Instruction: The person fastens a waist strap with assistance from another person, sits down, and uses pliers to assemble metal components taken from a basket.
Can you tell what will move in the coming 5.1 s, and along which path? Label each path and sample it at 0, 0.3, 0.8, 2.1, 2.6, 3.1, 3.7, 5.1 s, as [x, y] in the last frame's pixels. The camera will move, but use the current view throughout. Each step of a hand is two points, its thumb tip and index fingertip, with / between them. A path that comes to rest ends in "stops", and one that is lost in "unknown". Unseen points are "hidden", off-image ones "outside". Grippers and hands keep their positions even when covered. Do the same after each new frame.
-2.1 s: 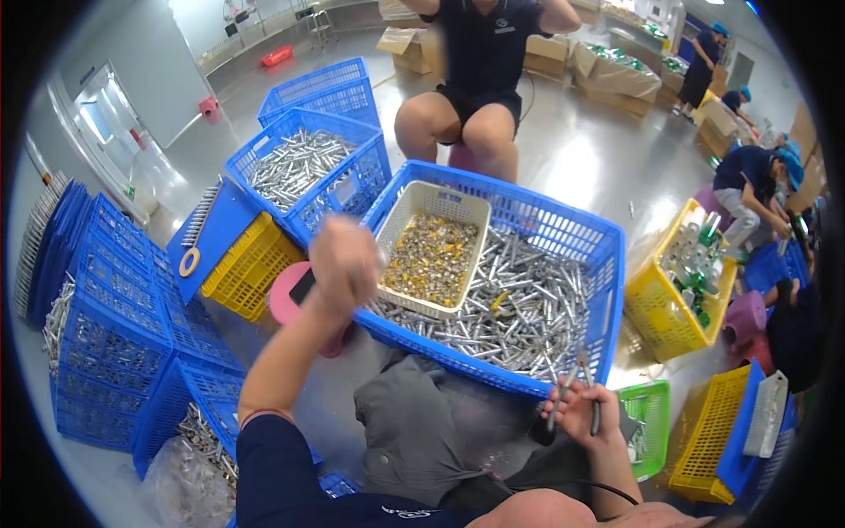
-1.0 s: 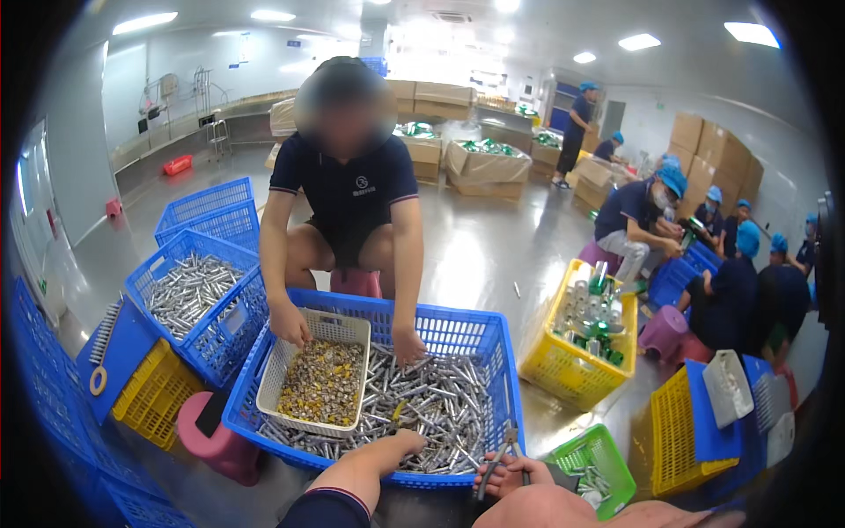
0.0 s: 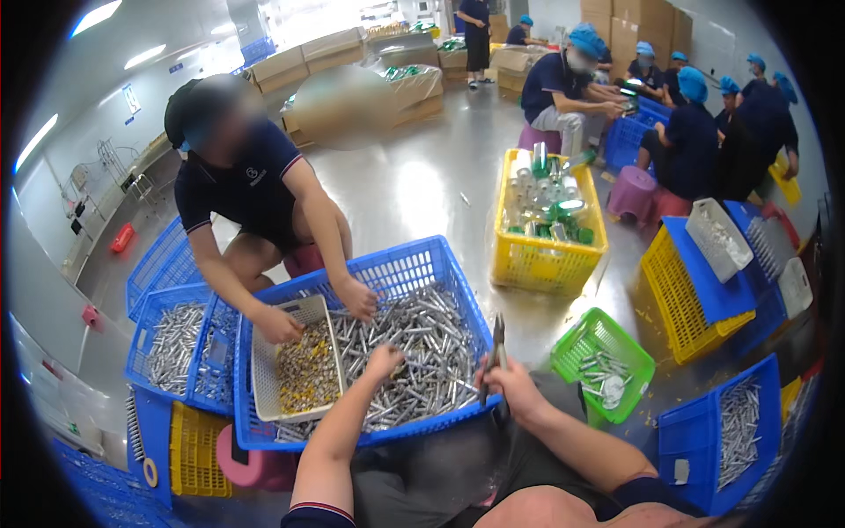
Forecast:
grey-handled pliers: [499, 354] [435, 261] [392, 361] hidden [386, 351] [380, 355] [384, 358] [372, 357]
silver metal tube: [395, 351] [374, 298] [356, 405] hidden [359, 358] [358, 362] [354, 355] [342, 375]
left hand: [403, 354]/[398, 352] [361, 310]/[362, 304] [327, 360]/[344, 361] [335, 339]/[347, 348] [370, 358]/[373, 354] [367, 358]/[367, 351] [361, 351]/[358, 337] [331, 358]/[359, 370]
right hand: [485, 371]/[477, 363] [434, 291]/[441, 268] [410, 370]/[402, 342] [386, 365]/[379, 337] [402, 375]/[398, 346] [393, 380]/[392, 355] [394, 372]/[390, 365] [394, 367]/[383, 338]

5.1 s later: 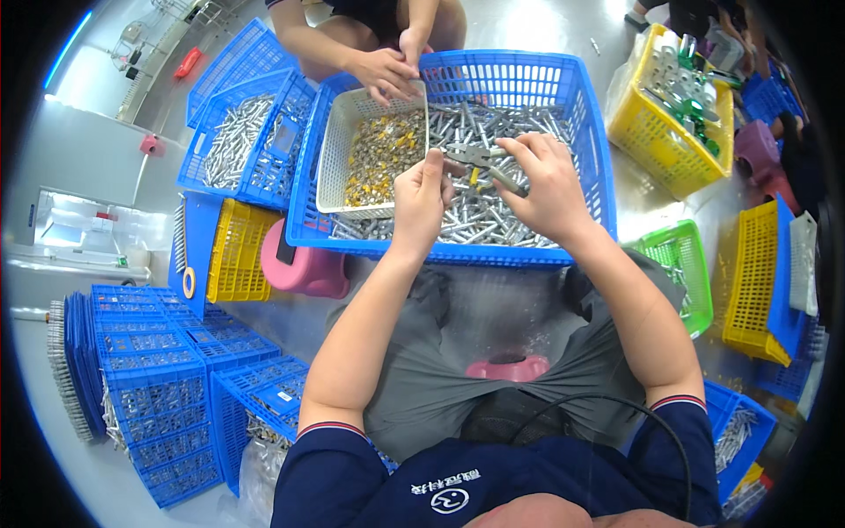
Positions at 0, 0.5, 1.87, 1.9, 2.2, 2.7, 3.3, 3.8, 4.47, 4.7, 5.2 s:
grey-handled pliers: [485, 160] [477, 163] [595, 118] [582, 128] [489, 186] [485, 191] [511, 173] [523, 163] [523, 156] [516, 158] [501, 162]
silver metal tube: [440, 172] [436, 186] [422, 188] [422, 174] [433, 152] [440, 145] [367, 164] [377, 166] hidden hidden hidden
left hand: [434, 147]/[462, 171] [419, 152]/[454, 183] [424, 189]/[446, 202] [427, 173]/[444, 185] [455, 147]/[451, 138] [454, 145]/[458, 144] [369, 153]/[369, 158] [373, 155]/[376, 161] [336, 139]/[320, 115] [477, 181]/[481, 160] [463, 243]/[458, 235]
right hand: [506, 180]/[506, 140] [503, 186]/[501, 145] [576, 128]/[563, 124] [564, 139]/[550, 135] [493, 201]/[476, 197] [496, 210]/[477, 208] [512, 192]/[489, 182] [518, 175]/[496, 171] [502, 168]/[485, 164] [488, 171]/[478, 172] [499, 145]/[492, 155]

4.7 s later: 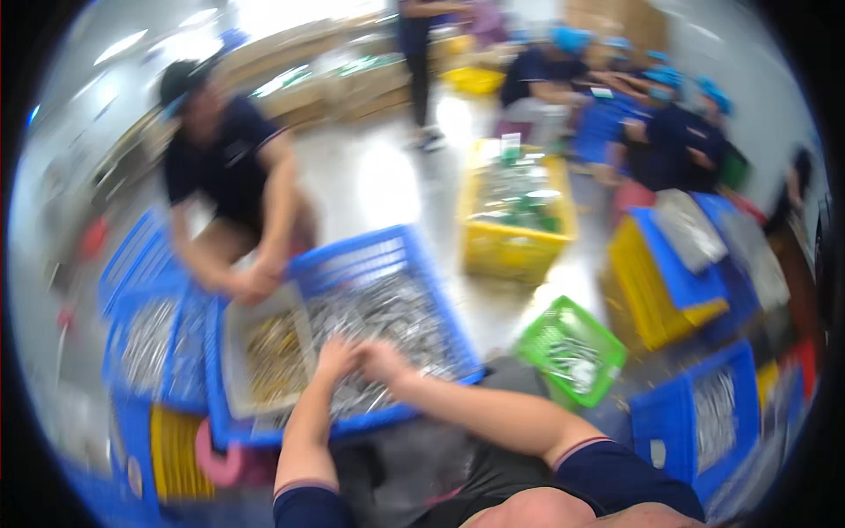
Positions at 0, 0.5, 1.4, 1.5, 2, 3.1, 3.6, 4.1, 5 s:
grey-handled pliers: [358, 335] [349, 342] [364, 353] [366, 357] [353, 361] [326, 369] [319, 379] [320, 380] [334, 368]
silver metal tube: hidden hidden [351, 376] [353, 381] [305, 362] [308, 413] [299, 389] [298, 390] hidden
left hand: [347, 356]/[344, 337] [361, 409]/[356, 404] [360, 383]/[354, 376] [358, 388]/[353, 377] [274, 367]/[278, 354] [286, 384]/[298, 362] [293, 383]/[292, 357] [288, 379]/[293, 359] [310, 373]/[315, 362]
right hand: [343, 352]/[336, 355] [343, 328]/[340, 338] [356, 370]/[363, 361] [355, 372]/[364, 366] [334, 360]/[339, 364] [344, 379]/[327, 341] [338, 403]/[323, 367] [337, 401]/[327, 392] [344, 387]/[339, 389]

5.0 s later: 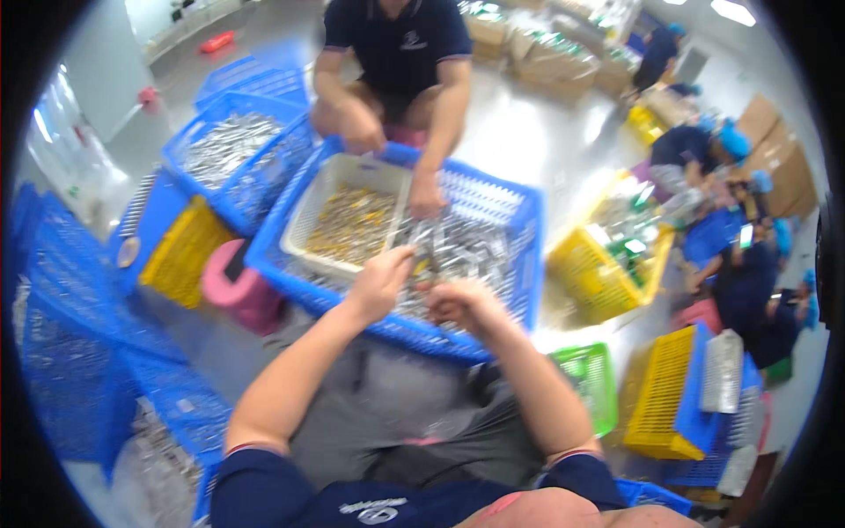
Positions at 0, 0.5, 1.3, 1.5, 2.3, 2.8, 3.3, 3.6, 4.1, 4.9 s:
grey-handled pliers: [433, 271] [426, 284] [408, 281] [407, 281] [405, 280] [409, 277] [409, 274] [420, 274] [394, 295] [392, 299]
silver metal tube: hidden hidden [372, 259] [373, 259] [375, 257] [377, 255] [385, 255] [351, 223] [363, 262] [365, 263]
left hand: [408, 261]/[414, 255] [362, 258]/[359, 277] [369, 250]/[380, 263] [378, 249]/[391, 256] [386, 248]/[391, 263] [391, 257]/[388, 249] [375, 233]/[383, 260] [354, 220]/[367, 222] [382, 259]/[384, 260] [385, 271]/[383, 275]
right hand: [434, 291]/[419, 291] [419, 300]/[410, 291] [400, 299]/[408, 275] [400, 304]/[407, 279] [405, 298]/[403, 297] [409, 296]/[396, 287] [420, 276]/[391, 286] [427, 275]/[395, 279] [405, 323]/[374, 298] [402, 328]/[372, 305]

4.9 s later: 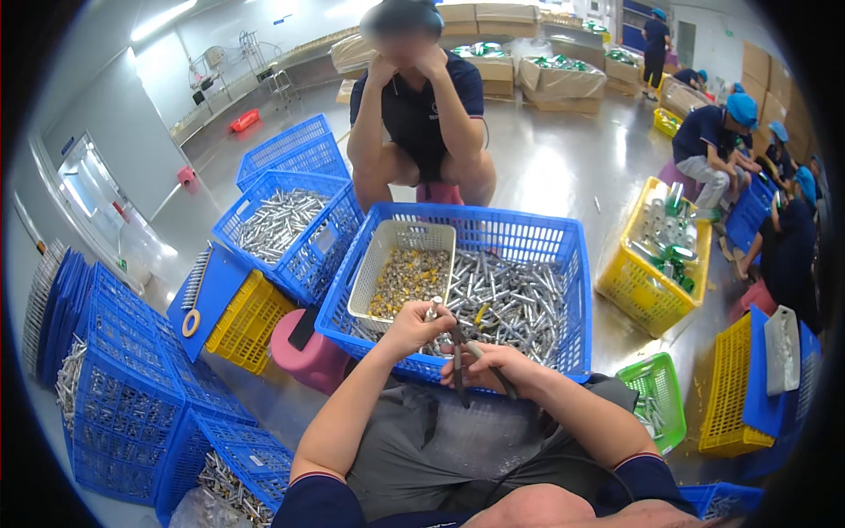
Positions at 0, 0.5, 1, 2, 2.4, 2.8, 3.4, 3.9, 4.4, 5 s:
grey-handled pliers: [461, 345] [464, 340] [473, 337] [482, 351] [476, 346] [502, 332] [515, 313] [535, 305] [547, 305] [567, 289]
silver metal tube: [433, 315] [432, 315] [448, 312] hidden hidden [384, 273] hidden hidden hidden hidden
left hand: [452, 320]/[451, 324] [456, 308]/[456, 309] [467, 307]/[466, 311] [415, 276]/[407, 288] [411, 277]/[400, 284] [383, 270]/[381, 266] [374, 226]/[369, 222] [502, 351]/[500, 350] [471, 359]/[461, 366] [496, 290]/[491, 288]
right hand: [472, 369]/[444, 352] [479, 375]/[442, 350] [489, 369]/[450, 347] [490, 370]/[461, 355] [492, 363]/[463, 343] [510, 343]/[486, 326] [508, 325]/[491, 309] [540, 297]/[525, 311] [562, 295]/[539, 312] [576, 278]/[553, 286]

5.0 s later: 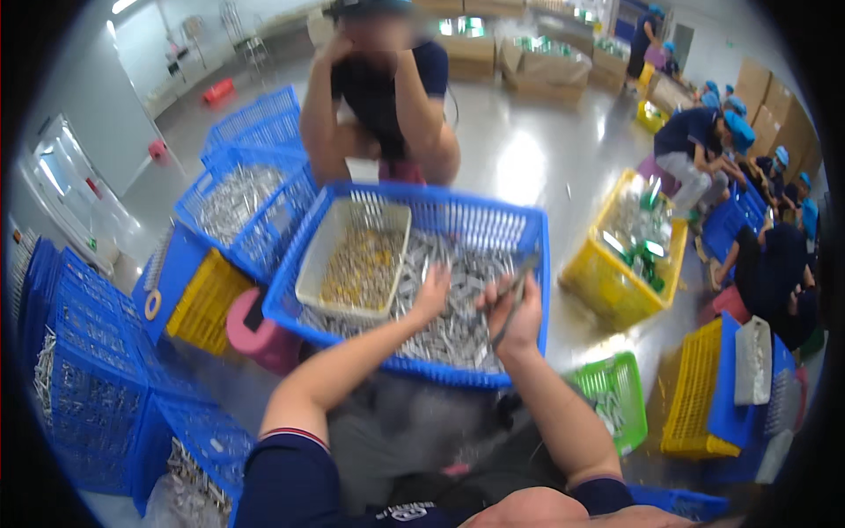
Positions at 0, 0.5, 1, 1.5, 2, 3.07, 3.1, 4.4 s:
grey-handled pliers: [516, 285] [459, 306] [453, 305] [457, 306] [457, 308] [444, 308] stops
silver metal tube: hidden [414, 323] [437, 324] [415, 328] [399, 339] [412, 322] [413, 323] [405, 339]
left hand: [443, 276]/[439, 273] [409, 315]/[423, 316] [436, 314]/[450, 315] [411, 300]/[415, 300] [389, 299]/[397, 292] [413, 306]/[429, 309] [413, 306]/[429, 311] [409, 296]/[421, 301]
right hand: [527, 273]/[500, 281] [464, 307]/[447, 312] [457, 312]/[440, 319] [456, 319]/[446, 317] [452, 319]/[449, 311] [450, 326]/[456, 293] [450, 326]/[455, 294] [443, 324]/[450, 289]

